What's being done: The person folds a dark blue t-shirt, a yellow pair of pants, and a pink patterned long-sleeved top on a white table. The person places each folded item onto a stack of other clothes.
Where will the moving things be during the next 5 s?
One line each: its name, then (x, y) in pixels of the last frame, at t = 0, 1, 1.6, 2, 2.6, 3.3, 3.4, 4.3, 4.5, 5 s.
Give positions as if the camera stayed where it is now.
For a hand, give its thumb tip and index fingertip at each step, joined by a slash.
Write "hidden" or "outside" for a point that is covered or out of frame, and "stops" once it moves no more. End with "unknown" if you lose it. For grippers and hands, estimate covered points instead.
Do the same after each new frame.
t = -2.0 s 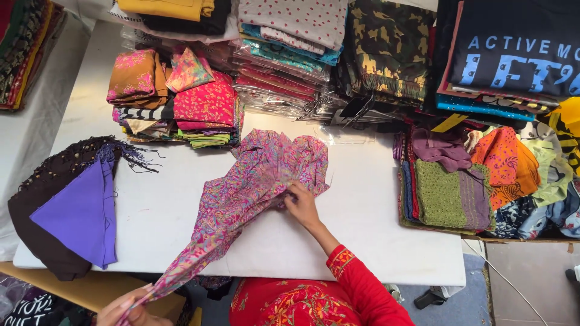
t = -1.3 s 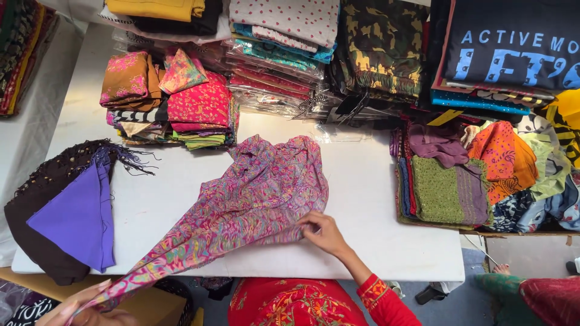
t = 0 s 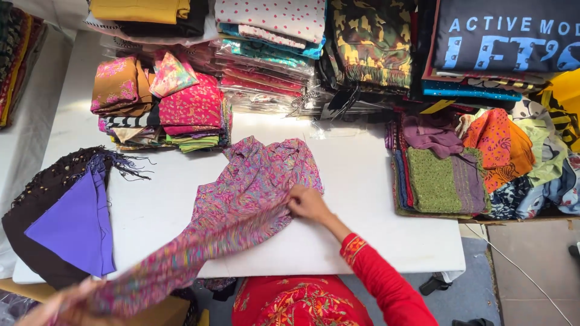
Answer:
pink paisley patterned cloth: (243, 206) (265, 186) (286, 172) (289, 172) (285, 172) stops
left hand: (83, 301)/(76, 297) (126, 259)/(126, 261) (301, 244)/(290, 223) (304, 238)/(299, 221) (292, 232)/(293, 222) (273, 251)/(280, 242) (274, 249)/(276, 244) (283, 220)/(286, 218) (289, 221)/(284, 219) (279, 208)/(274, 208)
right hand: (291, 201)/(289, 199) (337, 234)/(336, 229) (303, 234)/(299, 226) (311, 232)/(307, 225) (315, 243)/(313, 233) (332, 247)/(331, 241) (330, 247)/(328, 241) (321, 233)/(319, 231) (312, 252)/(315, 228) (318, 234)/(321, 230)

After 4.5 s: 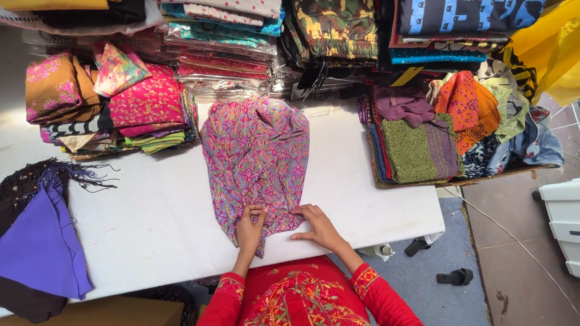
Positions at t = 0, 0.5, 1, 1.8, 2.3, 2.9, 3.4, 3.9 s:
pink paisley patterned cloth: (256, 165) (253, 164) (252, 163) (253, 163) (254, 164) (253, 163) (266, 99) (245, 150)
left hand: (265, 208)/(261, 207) (252, 198)/(247, 198) (262, 203)/(260, 199) (283, 211)/(280, 204) (275, 206)/(275, 204) (276, 206)/(276, 202) (111, 139)/(63, 91) (176, 244)/(163, 220)
right hand: (292, 237)/(292, 213) (295, 218)/(298, 213) (286, 224)/(286, 219) (285, 203)/(288, 189) (286, 206)/(286, 198) (285, 204)/(283, 197) (526, 61)/(538, 52) (421, 176)/(423, 165)

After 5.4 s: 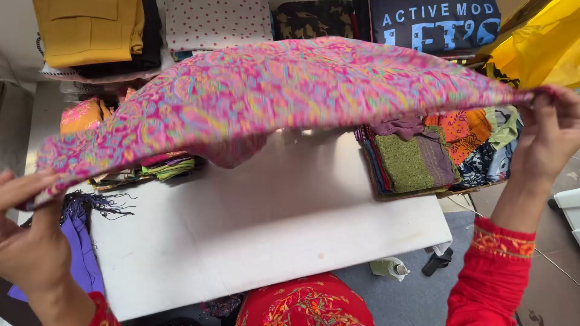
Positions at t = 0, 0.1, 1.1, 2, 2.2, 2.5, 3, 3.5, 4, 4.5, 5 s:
pink paisley patterned cloth: (276, 91) (264, 113) (274, 216) (267, 191) (265, 189) (266, 188) (268, 185) (274, 187) stops
left hand: (59, 200)/(53, 194) (61, 213)/(56, 209) unknown
right hand: (542, 102)/(548, 97) (533, 122)/(541, 120) (405, 240)/(400, 237) (365, 139)/(367, 135) (336, 175)/(337, 167) (295, 213)/(296, 205) (282, 230)/(286, 212) (299, 237)/(302, 217) (310, 251)/(310, 230) (302, 258)/(298, 236) (305, 257)/(301, 236)

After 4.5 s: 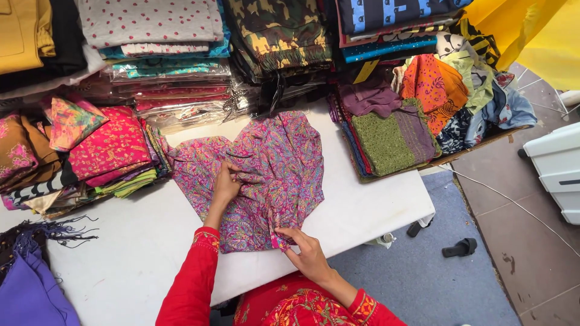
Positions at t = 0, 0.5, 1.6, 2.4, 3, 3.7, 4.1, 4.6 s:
pink paisley patterned cloth: (254, 181) (252, 180) (227, 94) (243, 212) (219, 128) (244, 205) (239, 216) (228, 167)
left hand: (240, 181)/(234, 168) (239, 181)/(233, 173) (35, 121)/(54, 98) (238, 300)/(239, 291) (127, 198)/(134, 188) (245, 299)/(250, 287) (255, 310)/(254, 298) (181, 197)/(179, 188)
right hand: (287, 248)/(280, 228) (290, 247)/(282, 227) (377, 60)/(381, 43) (334, 247)/(327, 246) (343, 88)/(341, 80) (335, 229)/(330, 227) (338, 241)/(333, 239) (305, 113)/(303, 109)

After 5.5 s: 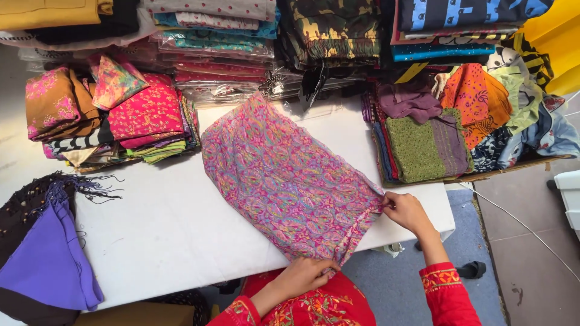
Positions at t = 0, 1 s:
left hand: (328, 276)/(336, 266) (227, 184)/(222, 172)
right hand: (385, 207)/(385, 204) (307, 119)/(305, 115)

